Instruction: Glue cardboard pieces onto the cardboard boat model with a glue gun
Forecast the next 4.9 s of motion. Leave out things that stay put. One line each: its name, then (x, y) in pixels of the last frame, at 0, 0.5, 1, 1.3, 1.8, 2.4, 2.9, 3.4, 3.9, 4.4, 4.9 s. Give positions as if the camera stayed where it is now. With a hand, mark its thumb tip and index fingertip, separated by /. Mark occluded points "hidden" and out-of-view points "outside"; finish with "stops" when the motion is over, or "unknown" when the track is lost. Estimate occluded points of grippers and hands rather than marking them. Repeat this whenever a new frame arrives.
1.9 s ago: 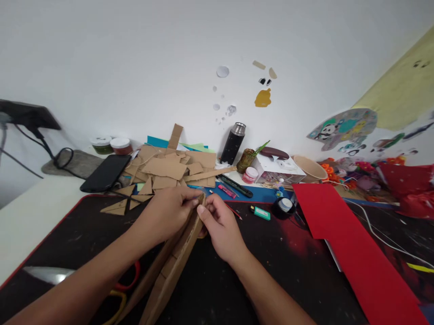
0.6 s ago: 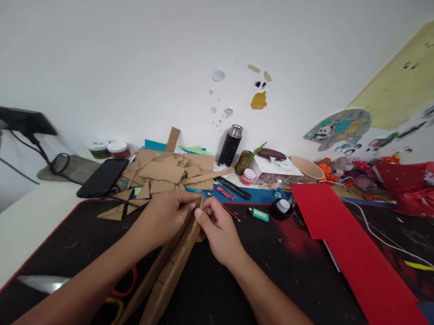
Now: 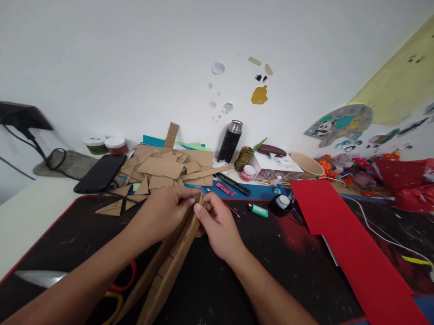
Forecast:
left hand: (193, 199)/(206, 197) (194, 200)/(208, 200) (194, 199)/(208, 202) (194, 199)/(208, 202) (194, 199)/(206, 203) (194, 199)/(206, 199) (192, 200)/(207, 200) (192, 200)/(206, 198) (195, 199)/(206, 203) stops

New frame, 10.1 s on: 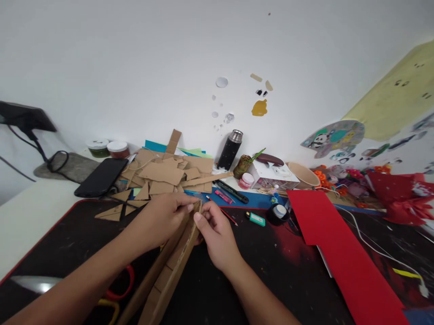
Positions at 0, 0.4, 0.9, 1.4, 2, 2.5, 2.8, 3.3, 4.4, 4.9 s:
left hand: (193, 206)/(201, 215) (192, 208)/(200, 217) (195, 208)/(208, 208) (196, 208)/(207, 207) (198, 206)/(202, 203) (203, 204)/(198, 204) (203, 205)/(197, 208) (201, 203)/(200, 205) (200, 206)/(201, 206) (199, 206)/(203, 207)

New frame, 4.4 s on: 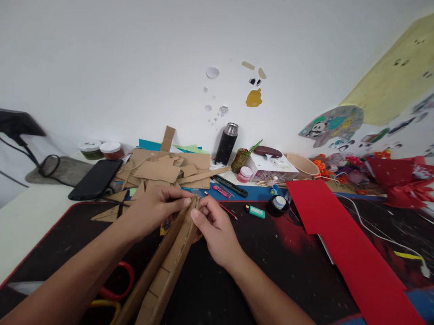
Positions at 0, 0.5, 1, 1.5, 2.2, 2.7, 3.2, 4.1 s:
cardboard boat model: (163, 265) (162, 265) (161, 266) (165, 263) (165, 253) (186, 224) (190, 211) (178, 170)
left hand: (195, 201)/(198, 201) (195, 202)/(200, 202) (193, 201)/(200, 202) (197, 201)/(193, 201) (202, 204)/(202, 200) (191, 228)/(205, 196) (185, 216)/(207, 184) (175, 184)/(169, 188)
right hand: (191, 210)/(195, 217) (190, 210)/(195, 217) (190, 209)/(196, 216) (190, 206)/(196, 215) (196, 200)/(201, 209) (197, 200)/(201, 207) (203, 196)/(201, 198) (214, 190)/(211, 193)

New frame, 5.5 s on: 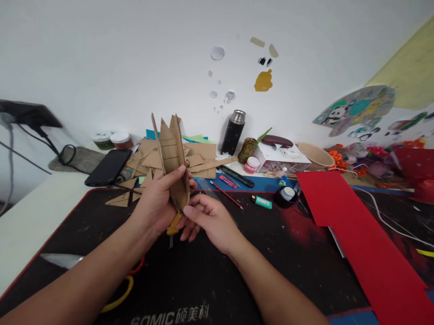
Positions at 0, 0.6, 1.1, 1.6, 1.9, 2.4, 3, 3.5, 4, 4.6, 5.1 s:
cardboard boat model: (174, 166) (171, 169) (167, 164) (168, 162) (166, 163) (205, 237) (192, 234) (189, 231) (191, 236) stops
left hand: (185, 167)/(188, 163) (186, 166)/(187, 165) (181, 161)/(181, 165) (186, 163)/(184, 171) (203, 178)/(197, 161) (205, 179)/(212, 180) (210, 180)/(212, 184) (200, 172)/(204, 176) (199, 175)/(200, 181) (200, 173)/(199, 179) (197, 177)/(197, 181)
right hand: (184, 206)/(185, 211) (183, 206)/(186, 211) (188, 200)/(186, 208) (188, 200)/(188, 208) (216, 178)/(212, 190) (222, 176)/(221, 186) (208, 182)/(209, 191) (195, 193)/(198, 197) (195, 194)/(199, 200) (196, 196)/(198, 200) (193, 199)/(196, 201)

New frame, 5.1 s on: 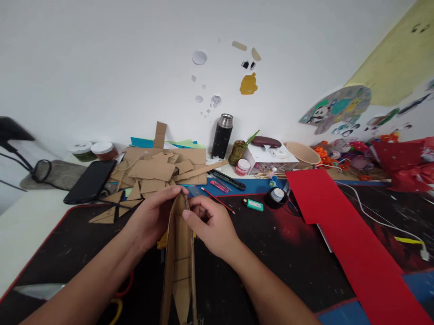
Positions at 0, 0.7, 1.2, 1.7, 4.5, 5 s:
cardboard boat model: (181, 254) (183, 258) (182, 247) (142, 219) (130, 205) (137, 201)
yellow hot glue gun: (163, 242) (163, 242) (163, 242) (163, 242) (203, 193) (205, 188)
left hand: (185, 189)/(186, 192) (179, 194)/(178, 198) (179, 186)/(190, 183) (172, 192)/(172, 196) (146, 191)/(151, 201) (139, 189)/(147, 193)
right hand: (182, 212)/(185, 213) (179, 217)/(183, 218) (189, 201)/(192, 206) (192, 199)/(193, 202) (201, 201)/(193, 222) (204, 196)/(199, 219)

